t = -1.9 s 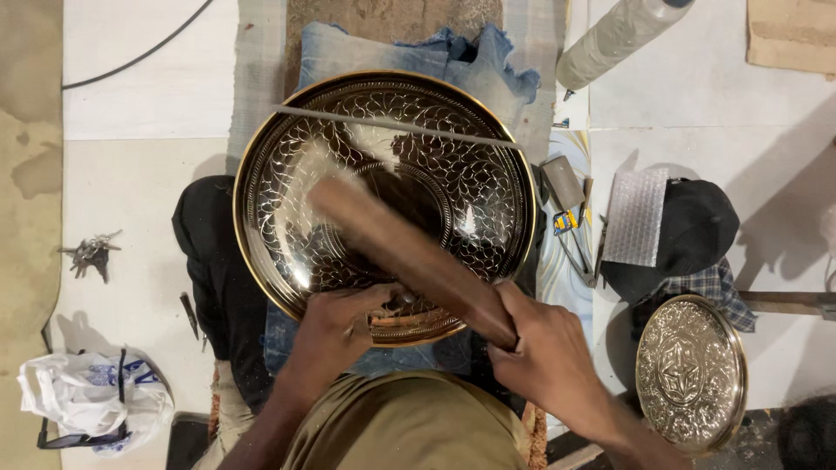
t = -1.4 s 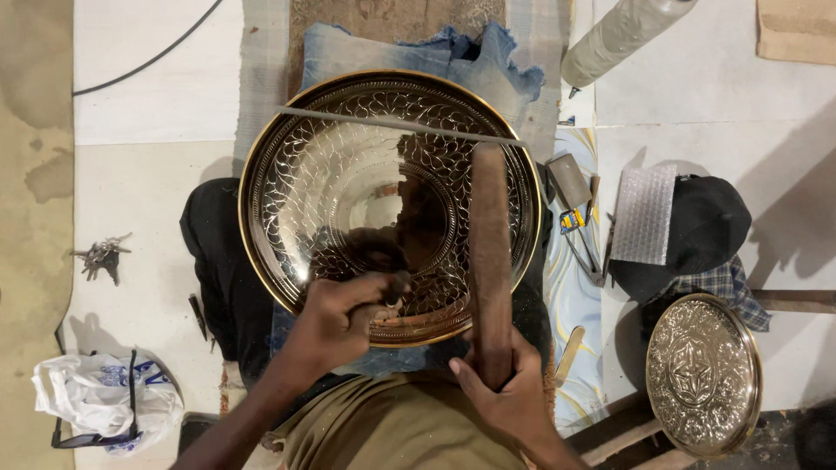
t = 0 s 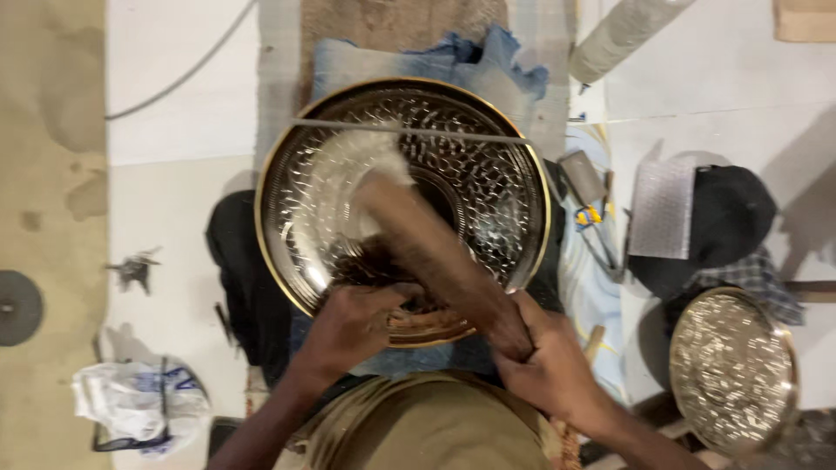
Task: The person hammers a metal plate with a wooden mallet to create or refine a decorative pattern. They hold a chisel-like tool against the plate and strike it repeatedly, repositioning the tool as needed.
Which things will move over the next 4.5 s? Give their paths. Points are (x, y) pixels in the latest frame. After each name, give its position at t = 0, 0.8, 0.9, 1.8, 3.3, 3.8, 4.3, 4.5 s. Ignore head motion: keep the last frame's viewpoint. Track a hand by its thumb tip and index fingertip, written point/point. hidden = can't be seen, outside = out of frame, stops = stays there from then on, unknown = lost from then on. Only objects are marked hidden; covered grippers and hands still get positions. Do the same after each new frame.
wooden mallet stick: (441, 264) (450, 272) (543, 267) (451, 293) (448, 237) (399, 265) (404, 258) (402, 266)
small metal chisel: (413, 299) (426, 300) (430, 298) hidden (406, 292) hidden hidden hidden
left hand: (379, 325)/(408, 298) (381, 312)/(421, 287) (379, 313)/(419, 288) (378, 308)/(417, 293) (371, 320)/(400, 282) (372, 318)/(391, 289) (376, 319)/(394, 282) (371, 313)/(392, 290)
right hand: (500, 346)/(505, 310) (503, 356)/(508, 323) (504, 331)/(524, 313) (512, 366)/(524, 324) (485, 340)/(501, 304) (489, 354)/(484, 303) (496, 344)/(492, 303) (493, 346)/(494, 307)

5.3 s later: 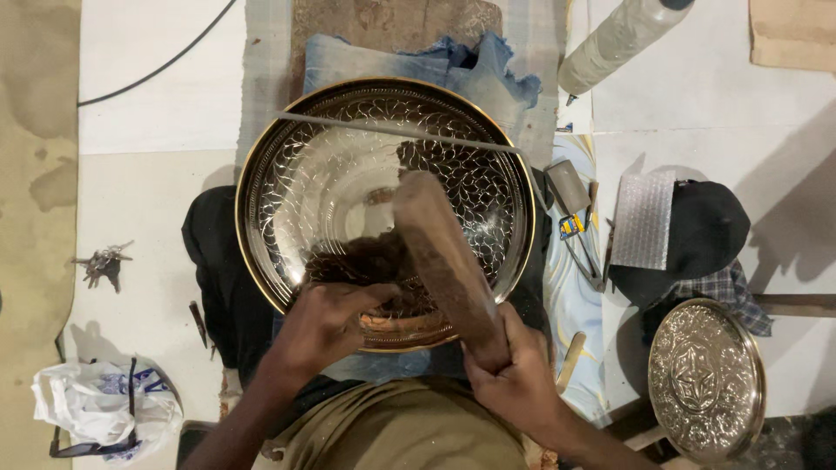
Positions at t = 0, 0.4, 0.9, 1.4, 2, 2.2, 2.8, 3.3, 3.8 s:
wooden mallet stick: (451, 268) (443, 280) (493, 304) (443, 305) (444, 313) (494, 321) (449, 312) (563, 327) (484, 291)
small metal chisel: (393, 299) (399, 305) (405, 308) (411, 308) (419, 309) (421, 309) (420, 311) (420, 312) (410, 282)
left hand: (359, 326)/(387, 293) (354, 320)/(389, 295) (363, 309)/(409, 288) (352, 312)/(400, 302) (375, 302)/(406, 303) (375, 306)/(411, 297) (388, 317)/(411, 303) (380, 304)/(409, 300) (373, 286)/(414, 271)
right hand: (471, 346)/(485, 311) (481, 351)/(493, 325) (476, 358)/(497, 340) (476, 382)/(489, 349) (479, 387)/(489, 358) (487, 381)/(501, 351) (472, 389)/(485, 356) (489, 367)/(509, 362) (478, 369)/(494, 353)

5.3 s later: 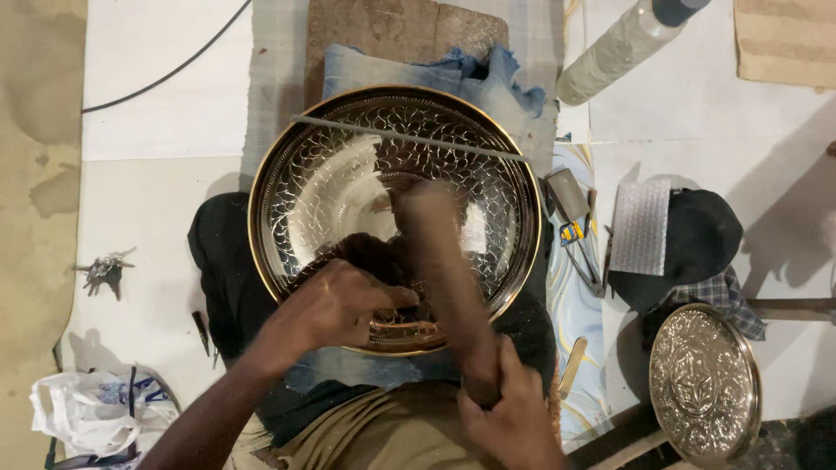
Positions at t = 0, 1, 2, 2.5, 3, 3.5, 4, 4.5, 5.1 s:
wooden mallet stick: (452, 290) (508, 294) (425, 282) (457, 260) (435, 274) (460, 265) (387, 260) (385, 256) (383, 277)
left hand: (376, 316)/(413, 299) (372, 310)/(404, 293) (379, 299)/(398, 298) (359, 307)/(401, 300) (350, 300)/(377, 306) (357, 309)/(396, 289) (356, 322)/(390, 292) (347, 313)/(385, 299) (349, 327)/(378, 301)
right hand: (468, 379)/(513, 331) (468, 369)/(491, 344) (467, 382)/(480, 345) (477, 373)/(497, 350) (476, 402)/(491, 371) (471, 390)/(495, 350) (497, 374)/(509, 343) (482, 374)/(490, 333) (488, 388)/(495, 343)

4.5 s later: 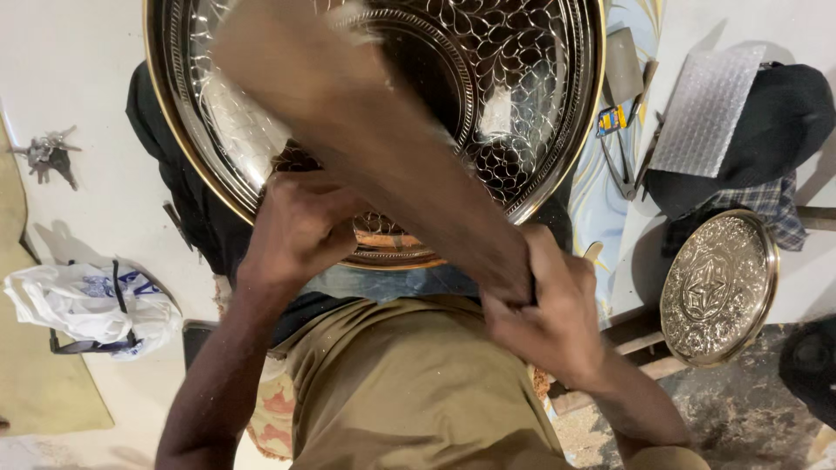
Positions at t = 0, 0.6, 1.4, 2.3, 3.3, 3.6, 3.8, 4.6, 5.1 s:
wooden mallet stick: (379, 146) (377, 173) (467, 153) (320, 131) (332, 167) (337, 130) (499, 140) (427, 149) (392, 136)
small metal chisel: hidden hidden (368, 187) hidden hidden hidden (378, 212) (393, 206) hidden
left hand: (337, 212)/(380, 197) (339, 229)/(372, 200) (338, 196)/(362, 183) (332, 221)/(356, 203) (331, 224)/(352, 214) (324, 214)/(357, 201) (331, 215)/(366, 194) (350, 207)/(386, 186) (346, 217)/(382, 195)
right hand: (486, 283)/(499, 242) (491, 297)/(504, 252) (465, 286)/(492, 265) (505, 276)/(515, 221) (505, 279)/(505, 233) (479, 277)/(483, 218) (480, 257)/(510, 192) (451, 294)/(476, 263) (526, 284)/(537, 230)

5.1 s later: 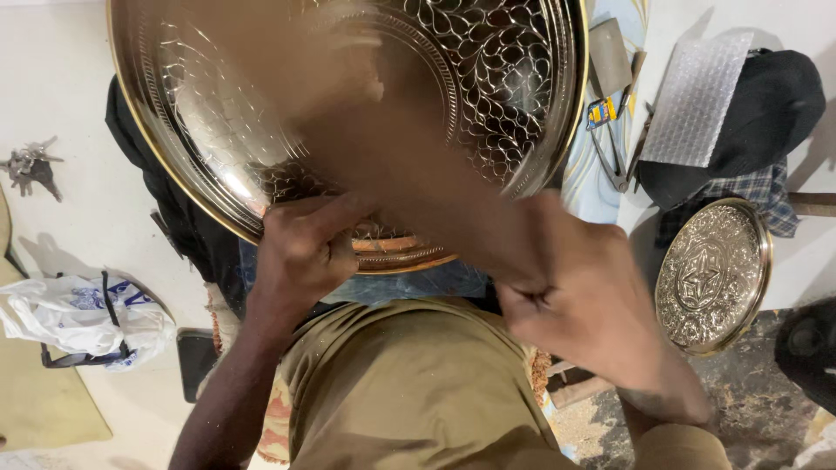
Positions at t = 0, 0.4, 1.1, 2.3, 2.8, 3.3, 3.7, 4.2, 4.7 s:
wooden mallet stick: (379, 137) (321, 191) (366, 116) (358, 129) (351, 178) (559, 166) (460, 164) (408, 209) (399, 198)
small metal chisel: hidden hidden hidden (384, 225) (396, 218) (408, 210) (415, 228) hidden hidden
left hand: (336, 220)/(372, 197) (333, 227)/(366, 210) (326, 240)/(356, 218) (331, 234)/(375, 206) (342, 231)/(371, 214) (368, 246)/(408, 207) (364, 254)/(400, 215) (356, 250)/(397, 222) (356, 267)/(394, 216)
right hand: (519, 282)/(529, 227) (501, 282)/(507, 227) (482, 256)/(508, 200) (472, 279)/(483, 236) (506, 285)/(502, 230) (486, 297)/(509, 272) (500, 288)/(529, 250) (543, 297)/(534, 245) (524, 298)/(524, 245)

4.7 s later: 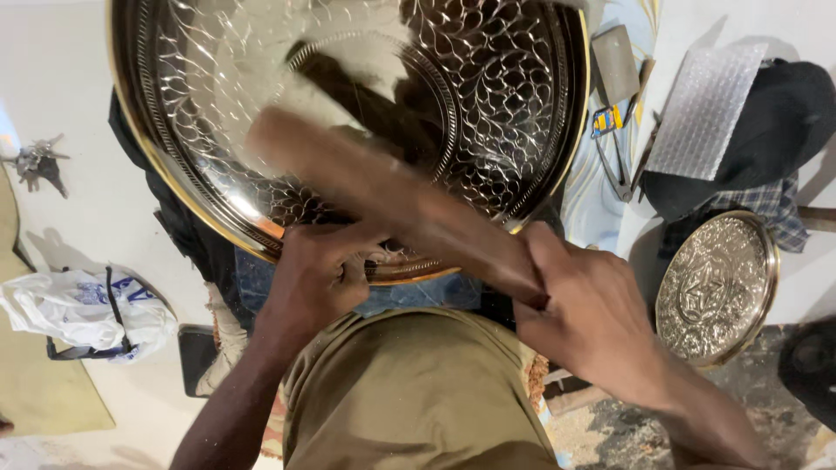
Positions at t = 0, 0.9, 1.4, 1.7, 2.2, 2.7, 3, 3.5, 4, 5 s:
wooden mallet stick: (398, 204) (358, 164) (346, 208) (329, 203) (334, 191) (327, 169) (312, 107) (364, 65) (368, 74) (491, 113)
small metal chisel: hidden (374, 235) hidden hidden hidden hidden (377, 233) (385, 222) (386, 228) (399, 212)
left hand: (354, 270)/(393, 222) (342, 243)/(367, 216) (348, 245)/(360, 225) (344, 245)/(358, 225) (349, 241)/(366, 227) (352, 237)/(364, 224) (354, 239)/(368, 212) (351, 246)/(376, 216) (358, 244)/(370, 220) (382, 230)/(403, 208)
right hand: (521, 308)/(523, 255) (515, 286)/(504, 225) (526, 276)/(500, 232) (521, 275)/(495, 231) (524, 282)/(491, 236) (507, 278)/(502, 218) (488, 270)/(501, 221) (493, 253)/(513, 206) (499, 253)/(521, 207) (517, 256)/(544, 234)

